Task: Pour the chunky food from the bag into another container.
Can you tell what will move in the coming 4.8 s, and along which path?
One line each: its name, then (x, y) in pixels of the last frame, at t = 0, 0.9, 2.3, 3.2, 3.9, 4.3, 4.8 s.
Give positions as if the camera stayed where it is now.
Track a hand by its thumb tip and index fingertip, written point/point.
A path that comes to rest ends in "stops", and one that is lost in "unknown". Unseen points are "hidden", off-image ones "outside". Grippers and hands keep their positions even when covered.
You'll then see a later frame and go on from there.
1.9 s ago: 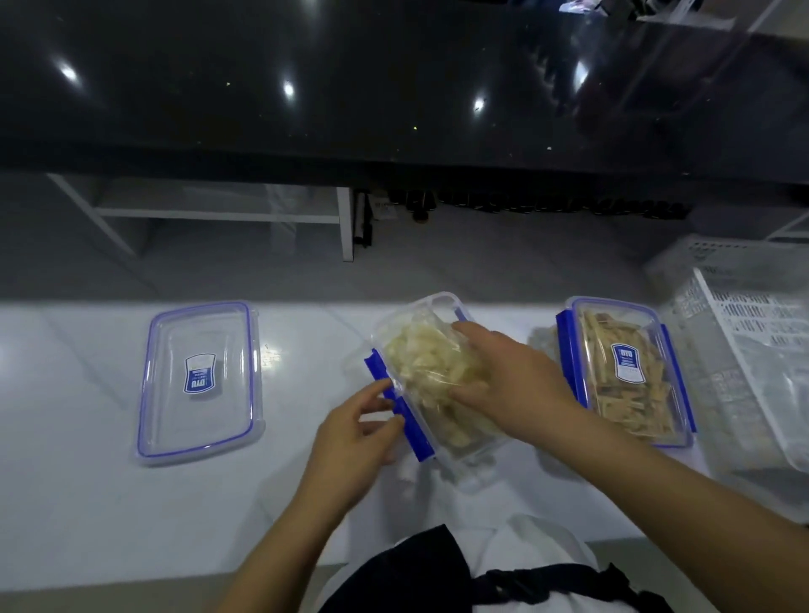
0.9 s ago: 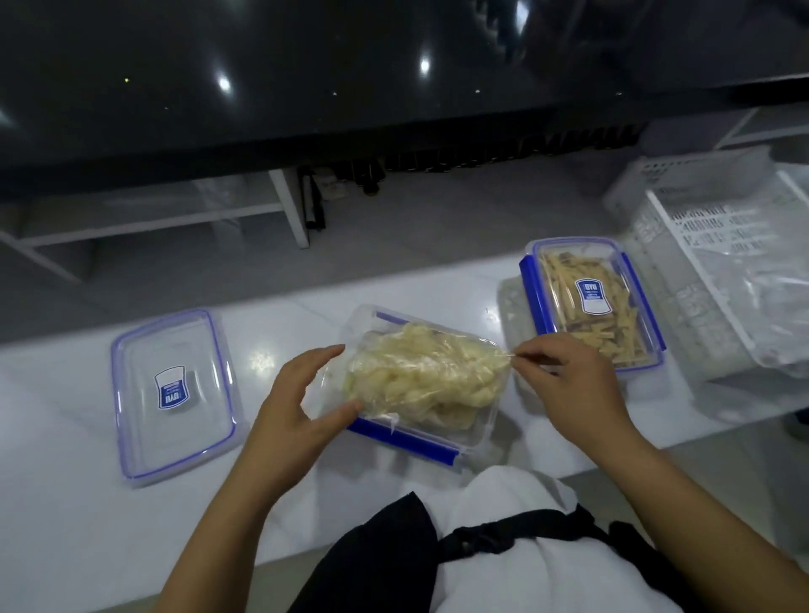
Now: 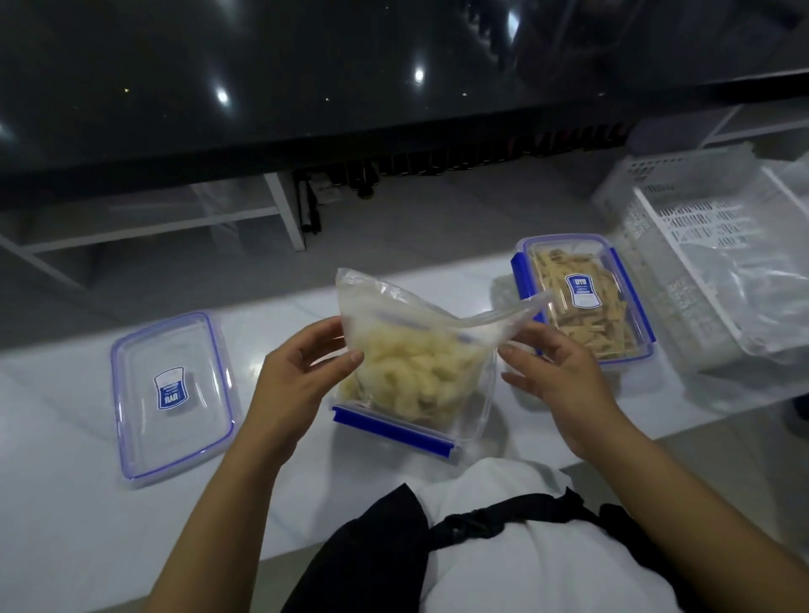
clear plastic bag: (423, 341) (425, 327) (410, 291) (408, 281) (517, 307) outside outside
pale yellow food chunks: (415, 369) (416, 371) (408, 382) (389, 371) stops
left hand: (359, 351)/(354, 316) (354, 325)/(356, 317) (335, 304)/(334, 288) (312, 294)/(314, 281) (356, 296)/(360, 271) (638, 269)/(648, 220) outside
right hand: (499, 348)/(500, 326) (508, 327)/(505, 329) (478, 317)/(471, 315) (488, 298)/(485, 290) (574, 278)/(577, 275) outside outside

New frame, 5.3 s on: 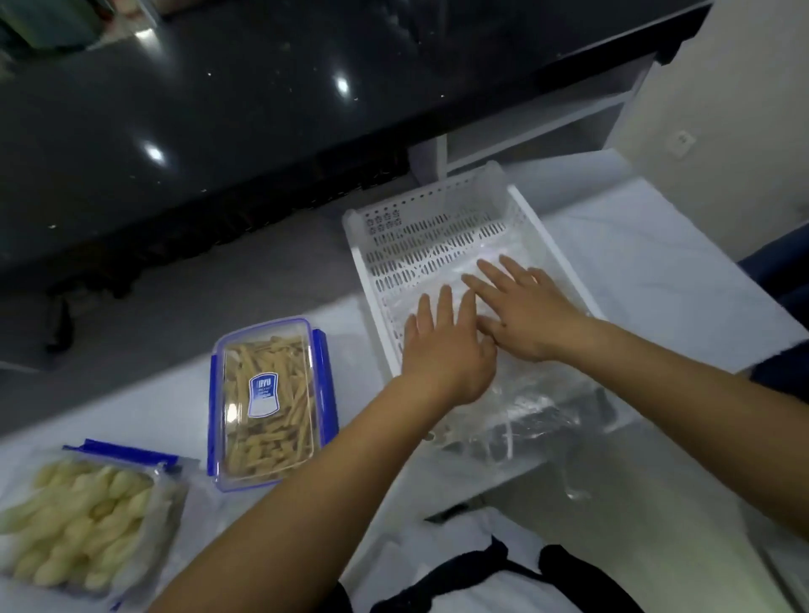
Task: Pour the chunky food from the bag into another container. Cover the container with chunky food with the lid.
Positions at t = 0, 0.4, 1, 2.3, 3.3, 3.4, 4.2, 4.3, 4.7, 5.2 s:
clear plastic bag: (493, 348) (483, 338) (496, 290) stops
clear lid with blue rim: outside outside outside outside outside outside (69, 495) (71, 495) (56, 500) (56, 496)
left hand: (488, 332)/(464, 289) (498, 369)/(458, 319) (213, 471)/(137, 425) outside outside outside outside outside outside outside
right hand: (472, 313)/(468, 272) (473, 336)/(470, 292) (264, 433)/(243, 356) outside outside outside (43, 525)/(49, 452) (38, 542)/(48, 455) (22, 568)/(26, 479) (30, 544)/(42, 470)

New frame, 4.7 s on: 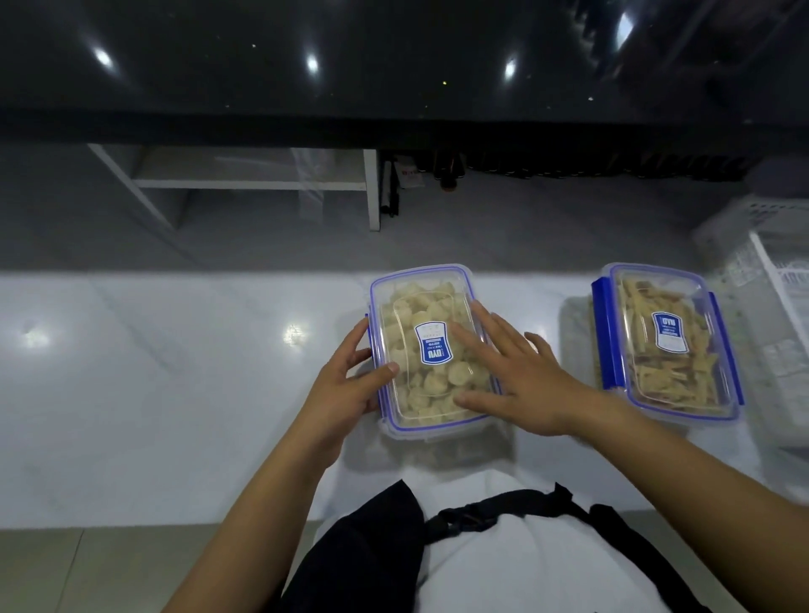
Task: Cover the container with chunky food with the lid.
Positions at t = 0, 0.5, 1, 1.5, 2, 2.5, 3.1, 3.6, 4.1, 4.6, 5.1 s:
clear lid with blue rim: (432, 348) (440, 346) (443, 346) (442, 349) (438, 349) (438, 346) (437, 351) (440, 350) (440, 346) (452, 334) (452, 334)
left hand: (396, 358)/(373, 312) (410, 366)/(382, 313) (406, 371)/(368, 318) (407, 371)/(377, 326) (405, 373)/(371, 323) (405, 366)/(386, 329) (408, 379)/(381, 332) (460, 387)/(440, 308) (476, 394)/(456, 317) (465, 398)/(437, 317) (431, 373)/(407, 314)
right hand: (455, 396)/(453, 318) (467, 378)/(468, 316) (461, 399)/(428, 314) (465, 400)/(435, 325) (433, 439)/(424, 359) (441, 437)/(424, 372) (446, 433)/(425, 377) (478, 340)/(499, 306) (476, 335)/(480, 331) (524, 352)/(534, 315) (617, 351)/(692, 306)

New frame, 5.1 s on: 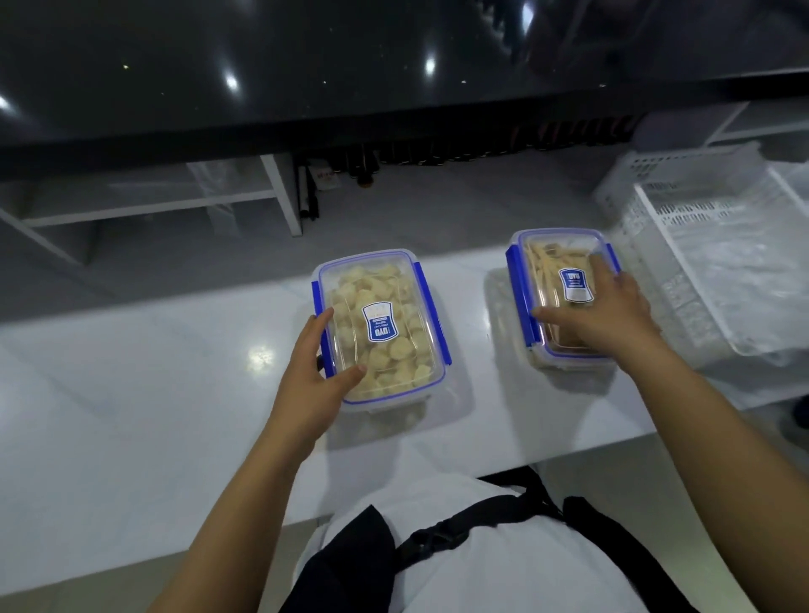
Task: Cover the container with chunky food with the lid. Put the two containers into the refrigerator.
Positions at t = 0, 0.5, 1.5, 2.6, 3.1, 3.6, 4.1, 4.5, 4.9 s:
lidded container of stick-shaped food: (571, 294) (576, 324) outside outside outside outside hidden hidden hidden
left hand: (362, 361)/(329, 309) (506, 370)/(504, 317) (786, 559)/(765, 497) outside outside outside outside unknown
right hand: (530, 310)/(590, 258) (530, 361)/(589, 299) outside outside outside outside unknown

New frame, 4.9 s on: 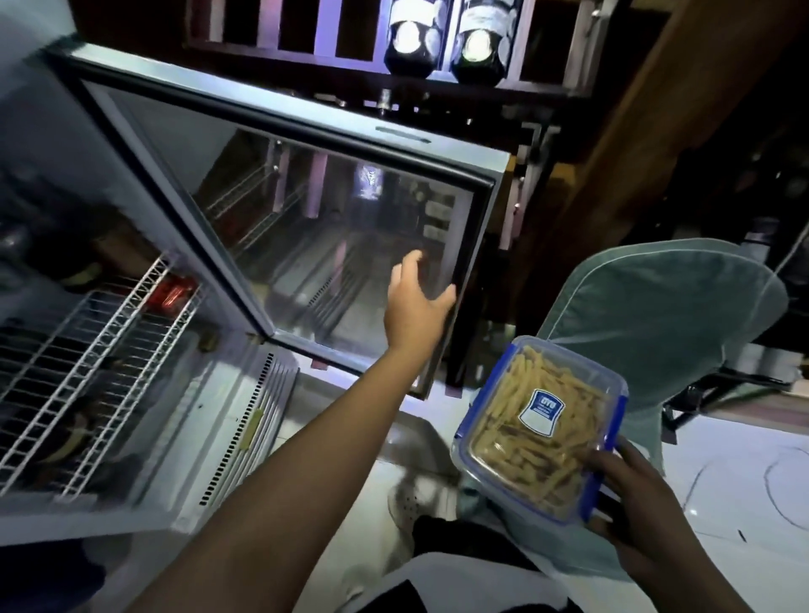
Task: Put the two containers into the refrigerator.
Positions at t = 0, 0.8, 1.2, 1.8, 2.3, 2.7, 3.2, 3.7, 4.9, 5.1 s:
lidded container of stick-shaped food: (541, 426) (234, 408) (111, 405) (63, 344) (40, 328) (29, 317) (42, 318) stops
left hand: (449, 286)/(424, 259) (212, 473)/(164, 439) (87, 454)/(59, 441) (54, 360)/(44, 364) (125, 378)/(40, 340) (111, 359)/(34, 331) (126, 345)/(59, 329) (109, 398)/(37, 422) unknown
right hand: (577, 452)/(580, 426) (260, 385)/(238, 355) (122, 377)/(117, 344) (105, 338)/(83, 321) (130, 346)/(69, 305) (122, 336)/(73, 304) (135, 342)/(86, 302) (127, 381)/(98, 352) unknown

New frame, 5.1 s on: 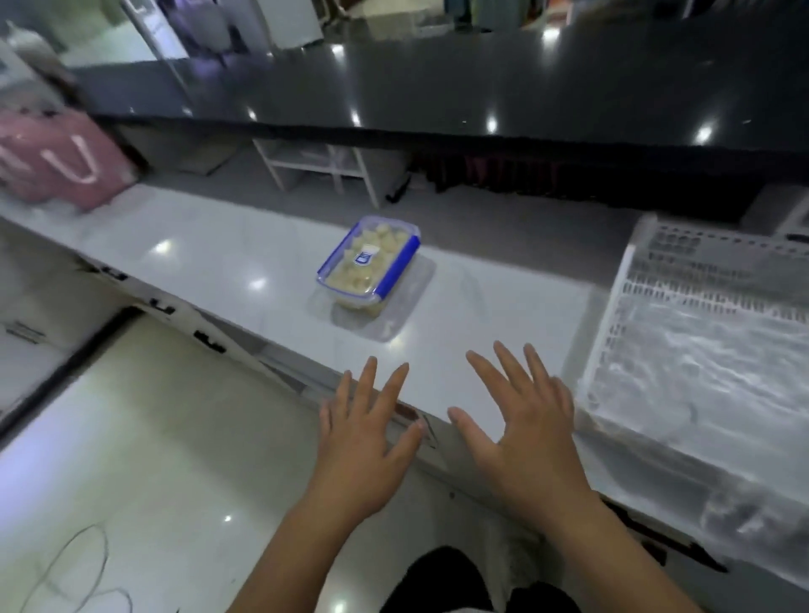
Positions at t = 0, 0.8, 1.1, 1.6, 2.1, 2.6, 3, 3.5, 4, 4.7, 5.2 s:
pale yellow food chunks: (368, 263) (347, 249) (360, 259) (391, 287) outside hidden hidden hidden hidden hidden hidden
clear blue-latched container for chunky food: (368, 267) (349, 253) (361, 262) (389, 287) outside hidden hidden hidden hidden hidden hidden
clear lid with blue rim: (367, 257) (344, 242) (358, 252) (386, 275) outside hidden hidden hidden hidden hidden hidden
left hand: (421, 421)/(402, 361) (338, 262)/(337, 232) (345, 241)/(353, 234) (371, 267)/(398, 249) (562, 534)/(676, 541) unknown
right hand: (450, 412)/(467, 352) (369, 275)/(400, 244) (385, 240)/(392, 248) (420, 283)/(446, 289) outside unknown

